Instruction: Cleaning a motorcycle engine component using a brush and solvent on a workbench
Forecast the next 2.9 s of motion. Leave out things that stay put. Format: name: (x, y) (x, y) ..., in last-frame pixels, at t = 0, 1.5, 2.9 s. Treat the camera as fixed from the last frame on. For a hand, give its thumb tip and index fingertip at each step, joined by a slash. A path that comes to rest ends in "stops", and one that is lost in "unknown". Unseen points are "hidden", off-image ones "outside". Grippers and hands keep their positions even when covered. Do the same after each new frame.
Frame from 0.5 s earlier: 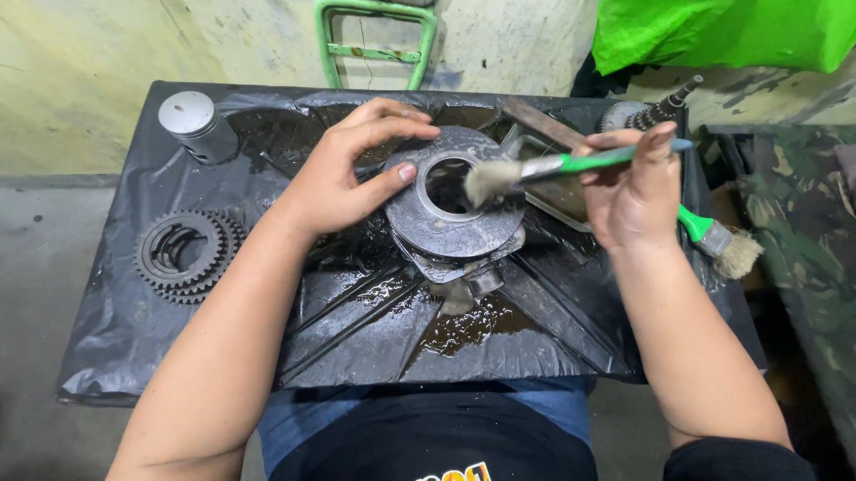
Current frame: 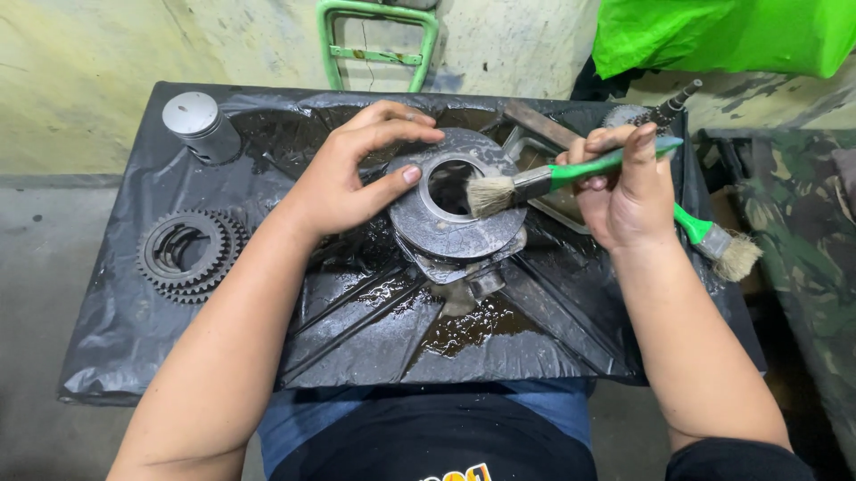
green-handled paintbrush: (572, 172) (560, 156) (597, 153)
right hand: (649, 134)/(599, 151) (608, 148)/(595, 135) (655, 130)/(633, 136)

